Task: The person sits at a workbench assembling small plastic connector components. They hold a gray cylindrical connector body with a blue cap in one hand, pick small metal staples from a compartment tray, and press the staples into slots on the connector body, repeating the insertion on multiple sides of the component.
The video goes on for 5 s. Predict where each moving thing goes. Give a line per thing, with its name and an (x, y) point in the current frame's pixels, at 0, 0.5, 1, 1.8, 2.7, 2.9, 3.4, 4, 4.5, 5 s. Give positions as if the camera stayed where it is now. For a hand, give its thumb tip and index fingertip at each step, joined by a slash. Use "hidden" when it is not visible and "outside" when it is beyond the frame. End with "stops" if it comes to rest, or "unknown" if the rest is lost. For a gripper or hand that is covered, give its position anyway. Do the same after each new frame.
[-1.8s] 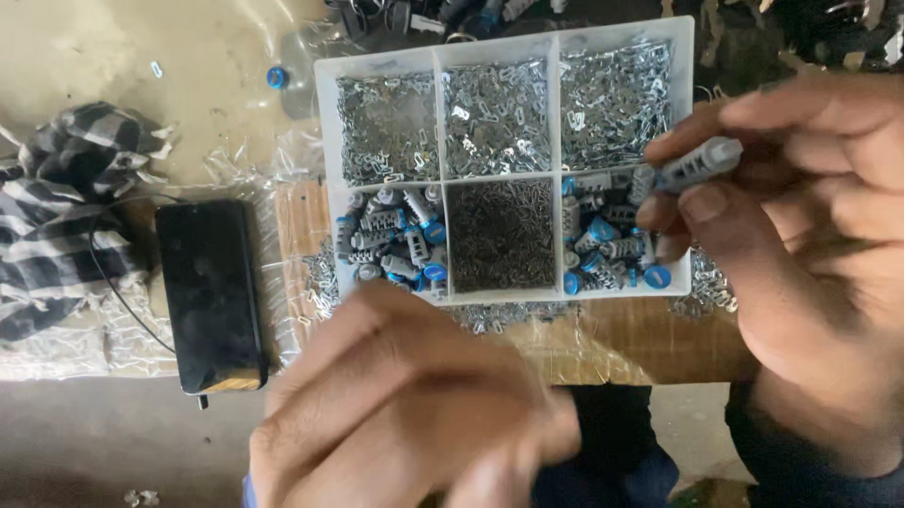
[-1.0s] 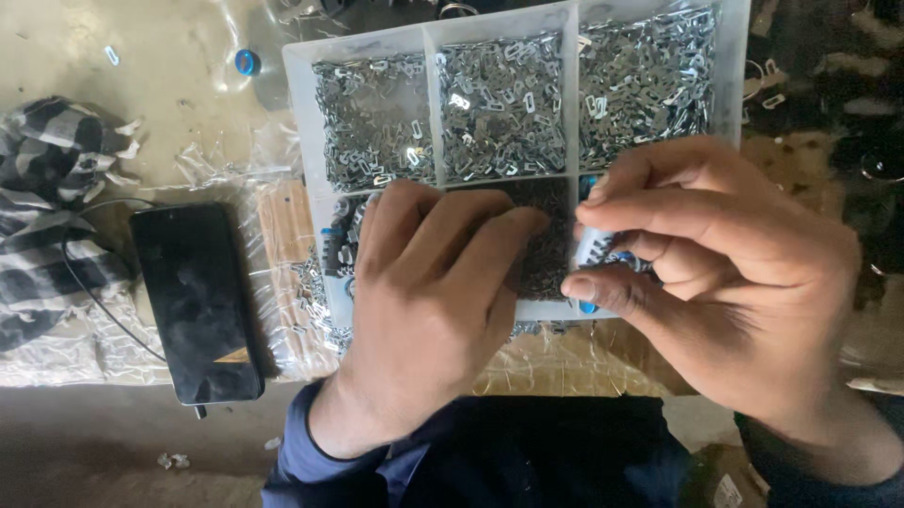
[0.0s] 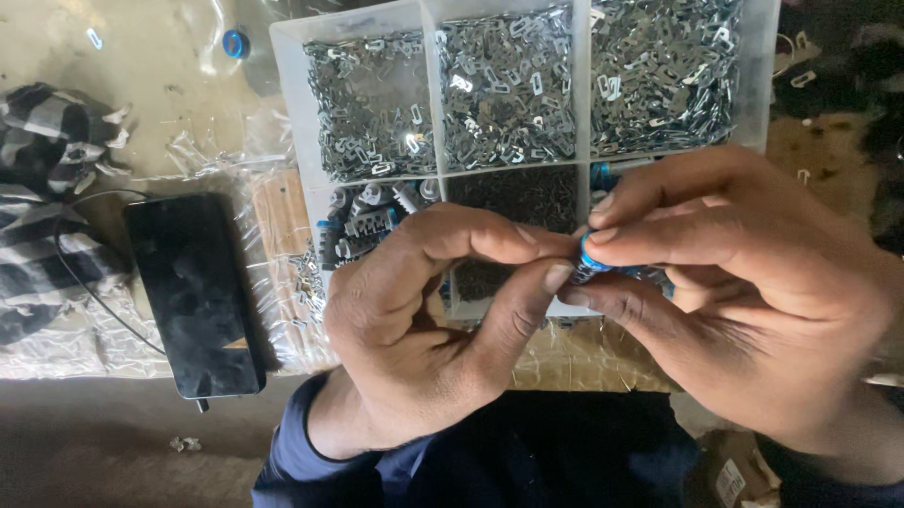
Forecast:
gray cylindrical connector body with blue cap: (589, 262) (621, 213) (600, 251) (595, 261) (585, 250) (622, 204) (598, 255) (604, 226) (566, 251) (589, 237)
left hand: (550, 271)/(517, 241) (526, 242)/(547, 215) (558, 262)/(531, 253) (557, 268)/(522, 256) (560, 258)/(529, 230) (556, 237)/(531, 225) (579, 279)/(554, 254) (555, 213)/(538, 207) (568, 293)/(520, 248) (527, 227)/(506, 222)
right hand: (594, 289)/(607, 239) (612, 248)/(633, 168) (608, 277)/(623, 215) (593, 277)/(613, 224) (581, 254)/(587, 214) (612, 229)/(636, 154) (594, 274)/(608, 220) (607, 245)/(626, 186) (581, 263)/(578, 228) (592, 273)/(606, 195)

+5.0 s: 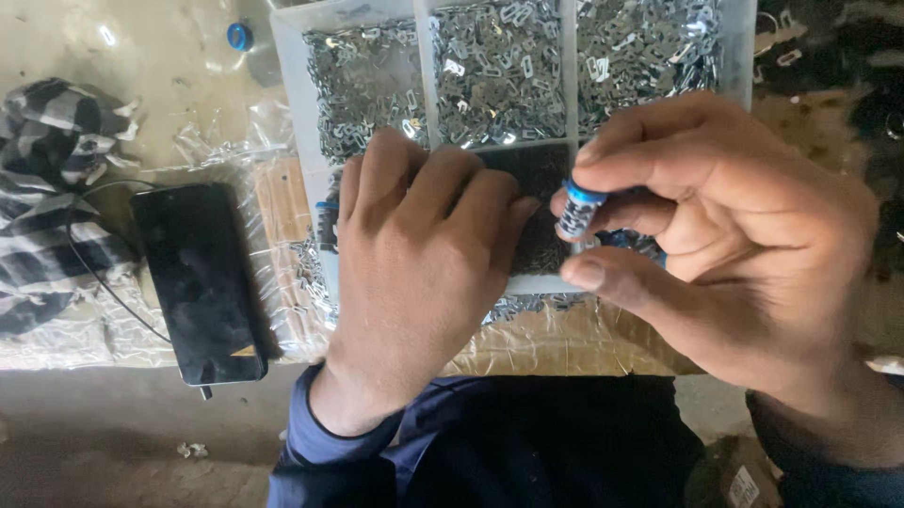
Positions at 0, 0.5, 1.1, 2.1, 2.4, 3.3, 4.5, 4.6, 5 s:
gray cylindrical connector body with blue cap: (578, 212) (527, 244) (584, 197) (595, 182) (590, 209) (582, 248) (682, 436) (667, 419) (803, 394)
left hand: (520, 211)/(499, 204) (503, 193)/(504, 170) (529, 214)/(507, 194) (530, 210)/(529, 195) (521, 211)/(477, 156) (546, 267)/(486, 243) unknown
right hand: (581, 247)/(593, 170) (555, 250)/(528, 223) (578, 224)/(583, 147) (594, 207)/(620, 145) (594, 224)/(624, 175) (554, 280)/(598, 230) (659, 459)/(692, 425) (654, 442)/(682, 410) (778, 427)/(842, 393)

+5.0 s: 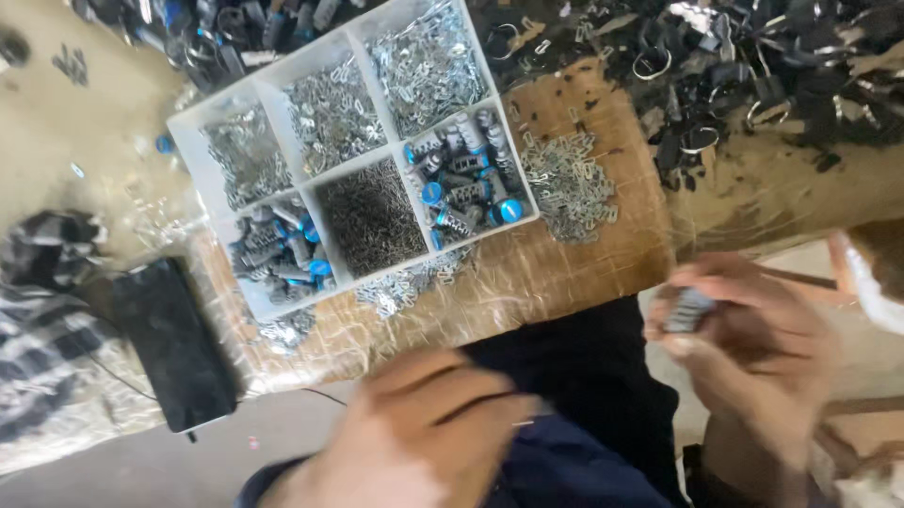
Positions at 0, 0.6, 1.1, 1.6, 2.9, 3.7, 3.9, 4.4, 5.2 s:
gray cylindrical connector body with blue cap: (688, 310) (679, 193) (821, 233) (730, 283) (585, 372) (709, 355) (697, 346) (683, 358) (539, 386)
pair of black-headed keys on a ring: hidden (614, 278) (653, 239) (627, 251) stops
left hand: (501, 427)/(511, 406) (558, 301)/(568, 278) (586, 302)/(608, 274) (524, 306)/(534, 252) (492, 374)/(480, 364) (531, 353)/(537, 322) (523, 355)/(537, 322) (530, 329)/(546, 290) (458, 399)/(451, 388)
right hand: (681, 347)/(712, 298) (663, 237)/(703, 204) (774, 282)/(821, 250) (709, 332)/(757, 233) (583, 409)/(594, 347) (685, 374)/(720, 342) (676, 367)/(714, 331) (662, 378)/(689, 334) (542, 418)/(536, 356)

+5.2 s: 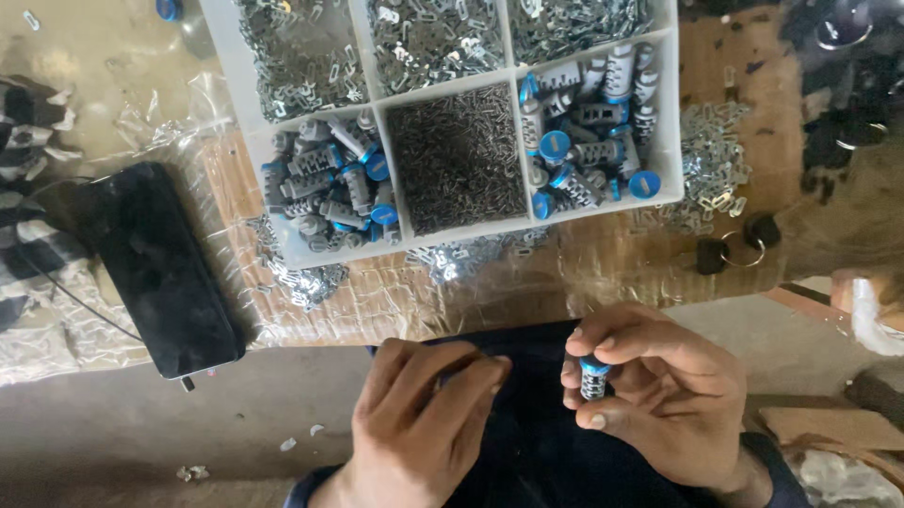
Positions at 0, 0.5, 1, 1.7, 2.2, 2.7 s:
gray cylindrical connector body with blue cap: (593, 378) (579, 372) (676, 377) (553, 388) (484, 443) (553, 391)
left hand: (500, 379)/(501, 370) (550, 403)/(572, 389) (619, 310)/(619, 251) (519, 406)/(519, 390) (467, 426)/(453, 398) (417, 342)/(352, 289)
right hand: (588, 410)/(600, 347) (583, 410)/(586, 360) (660, 412)/(688, 362) (552, 415)/(558, 361) (492, 445)/(474, 410) (549, 420)/(549, 363)

